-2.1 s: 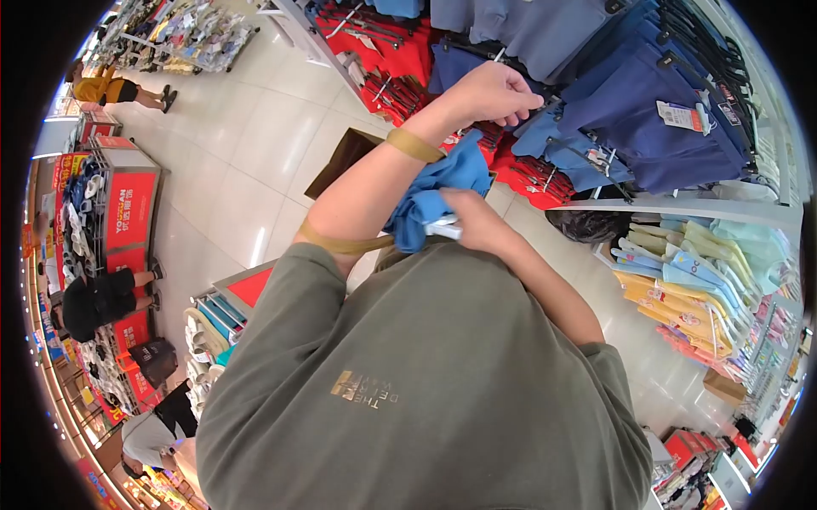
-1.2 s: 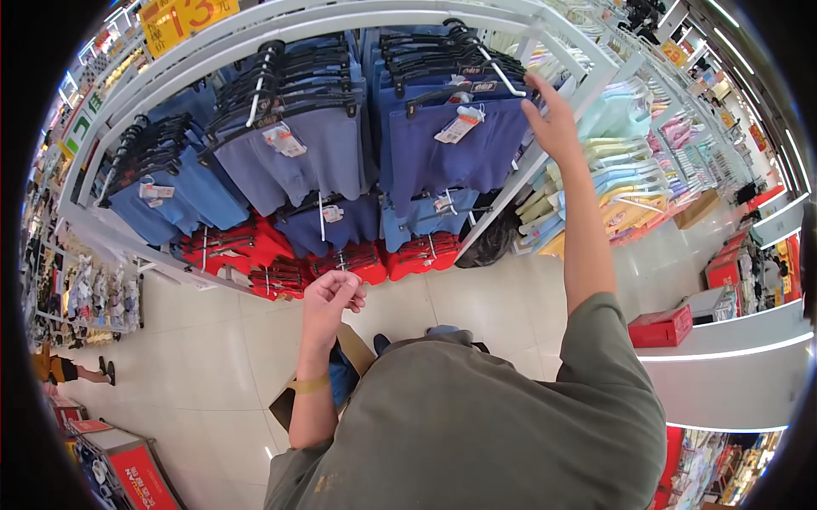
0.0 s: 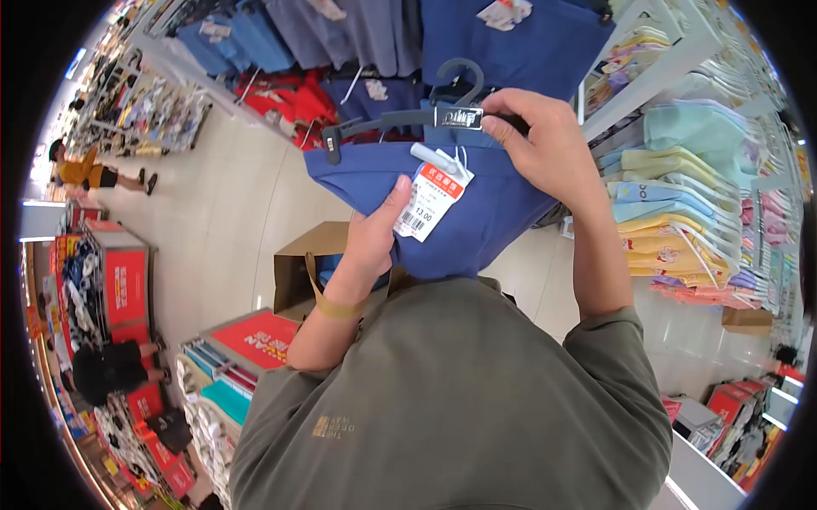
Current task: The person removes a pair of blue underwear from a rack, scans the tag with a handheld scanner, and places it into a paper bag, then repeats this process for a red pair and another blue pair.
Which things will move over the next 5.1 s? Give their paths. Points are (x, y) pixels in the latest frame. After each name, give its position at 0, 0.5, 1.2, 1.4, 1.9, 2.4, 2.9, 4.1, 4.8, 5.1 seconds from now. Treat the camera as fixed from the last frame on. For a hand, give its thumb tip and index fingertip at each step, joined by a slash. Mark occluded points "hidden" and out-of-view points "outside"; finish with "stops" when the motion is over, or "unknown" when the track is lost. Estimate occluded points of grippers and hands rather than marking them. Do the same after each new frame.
bright blue underwear: (328, 268) hidden hidden hidden hidden hidden hidden (199, 178) (331, 204) (343, 203)
brown paper bag: (313, 268) (308, 320) (324, 317) (323, 314) (226, 313) (214, 241) (205, 198) (194, 182) (287, 187) (298, 185)
dark blue underwear: (440, 204) (412, 214) (391, 214) (387, 214) (312, 206) (301, 167) (304, 145) (328, 182) (403, 178) (415, 177)
black clip hanger: (447, 117) (406, 138) (373, 160) (369, 161) (269, 160) (262, 117) (270, 91) (322, 115) (442, 109) (388, 110)
left hand: (404, 180)/(415, 170) (396, 223)/(403, 201) (378, 222)/(385, 205) (373, 222)/(376, 204) (255, 220)/(259, 201) (249, 150)/(251, 139) (252, 117)/(256, 107) (257, 153)/(272, 137) (383, 147)/(395, 137) (405, 137)/(418, 132)
right hand: (492, 119)/(496, 108) (445, 130)/(441, 117) (418, 235)/(430, 241) (415, 227)/(426, 235) (292, 207)/(305, 214) (287, 138)/(297, 143) (286, 112)/(294, 117) (221, 115)/(233, 112) (333, 110)/(351, 109) (387, 96)/(400, 83)

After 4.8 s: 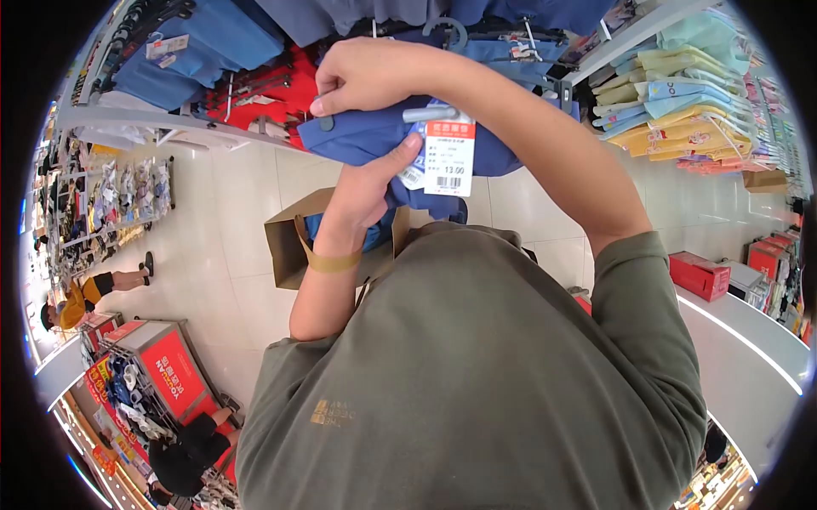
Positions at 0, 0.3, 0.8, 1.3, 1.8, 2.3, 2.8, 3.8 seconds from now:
bright blue underwear: (375, 233) (391, 226) (328, 219) (301, 246) (308, 245) (315, 236) (314, 238) (330, 231)
brown paper bag: (309, 240) (324, 232) (265, 228) (246, 256) (253, 254) (257, 246) (254, 256) (284, 244)
dark blue underwear: (415, 147) (438, 134) (369, 87) (323, 116) (336, 124) (346, 112) (341, 107) (336, 105)
black clip hanger: (440, 57) (382, 77) (368, 18) (322, 50) (333, 64) (342, 53) (338, 44) (315, 57)
left hand: (412, 136)/(415, 114) (434, 113)/(443, 98) (363, 90)/(376, 72) (324, 125)/(333, 105) (337, 135)/(341, 111) (343, 125)/(348, 101) (339, 119)/(341, 93) (337, 110)/(337, 91)
right hand: (316, 113)/(337, 100) (387, 67)/(394, 44) (419, 96)/(435, 116) (370, 115)/(382, 129) (386, 129)/(389, 149) (464, 168)/(472, 176) (501, 255)/(500, 256) (414, 224)/(433, 174)

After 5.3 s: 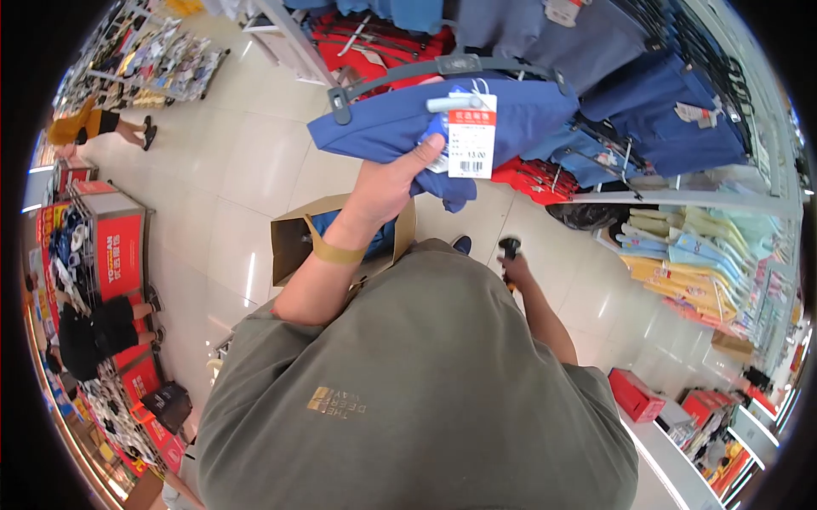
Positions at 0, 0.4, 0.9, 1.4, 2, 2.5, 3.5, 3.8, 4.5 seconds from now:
bright blue underwear: (378, 237) (280, 216) (308, 194) hidden hidden hidden (566, 268) (441, 289) hidden
brown paper bag: (313, 240) (263, 232) (291, 197) (302, 205) (397, 229) (587, 221) (517, 271) (382, 293) (229, 264)
dark blue underwear: (440, 127) (406, 138) (443, 202) (455, 235) (545, 214) (644, 259) (606, 189) (520, 195) (260, 285)
black clip hanger: (457, 64) (436, 77) (504, 167) (481, 178) (545, 182) (674, 237) hidden hidden hidden
black handheld scanner: (509, 252) (487, 267) (487, 267) (487, 267) (487, 267) hidden hidden hidden hidden
left hand: (442, 134)/(439, 94) (407, 149)/(403, 89) (438, 202)/(451, 178) (435, 218)/(448, 197) (523, 153)/(526, 160) (648, 233)/(648, 225) (632, 197)/(634, 175) (554, 213)/(552, 153) (290, 145)/(297, 140)
right hand: (498, 257)/(505, 262) (535, 233)/(531, 232) (394, 116)/(408, 128) (353, 152)/(375, 146) (598, 233)/(593, 231) (691, 277)/(689, 275) (638, 232)/(622, 179) (545, 192)/(539, 171) (284, 294)/(275, 285)

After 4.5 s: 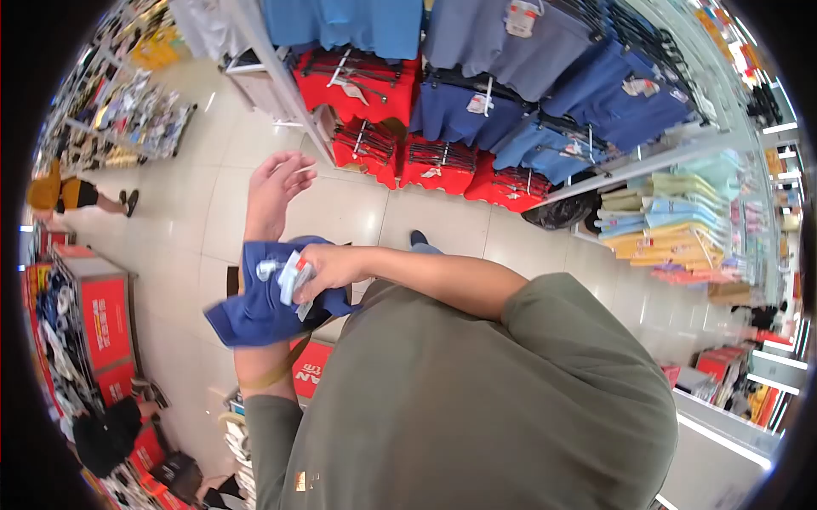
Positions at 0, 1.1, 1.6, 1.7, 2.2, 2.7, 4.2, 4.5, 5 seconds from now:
brown paper bag: (239, 283) (231, 156) (208, 119) (196, 115) (172, 141) hidden (257, 149) stops
dark blue underwear: (274, 300) (258, 236) (201, 122) (188, 119) (163, 150) hidden (250, 152) (243, 154) (244, 156)
left hand: (296, 157)/(300, 155) (231, 71)/(237, 72) (195, 49)/(200, 49) (191, 55)/(193, 58) (188, 74)/(181, 85) unknown
right hand: (301, 305)/(291, 299) (277, 223)/(272, 227) outside outside (534, 31)/(565, 37) (578, 32)/(601, 15) (587, 23)/(580, 29) (593, 35)/(585, 36) (601, 34)/(594, 35)

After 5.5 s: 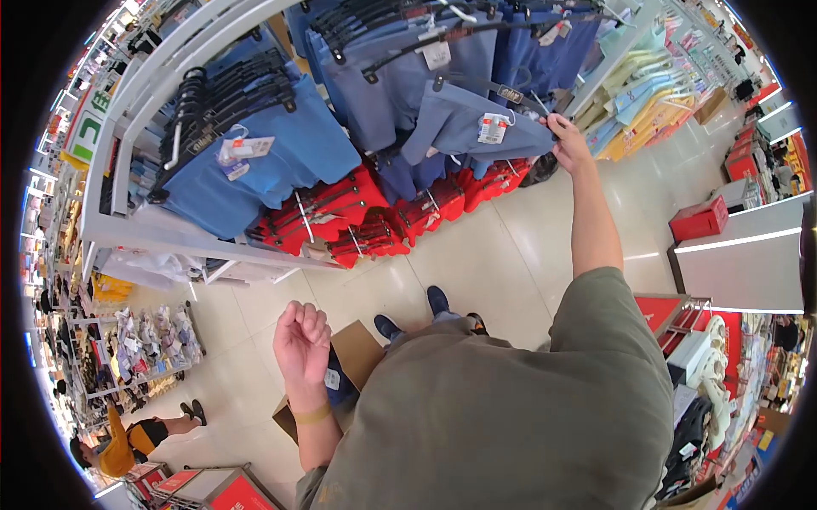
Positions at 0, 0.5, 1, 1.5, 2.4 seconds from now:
brown paper bag: (340, 374) (344, 375) (315, 401) (292, 459) (249, 495)
dark blue underwear: (337, 381) (361, 367) (322, 394) (330, 441) (258, 479)
gray-blue underwear with hanger: (483, 130) (421, 284) (362, 315) (294, 356) (227, 425)
left hand: (289, 307)/(298, 320) (387, 300)/(370, 251) (358, 316)/(365, 291) (281, 367)/(280, 344) (216, 434)/(211, 420)
right hand: (550, 114)/(541, 117) (514, 192)/(506, 194) (401, 215)/(403, 204) (319, 390)/(334, 364) (237, 435)/(246, 429)

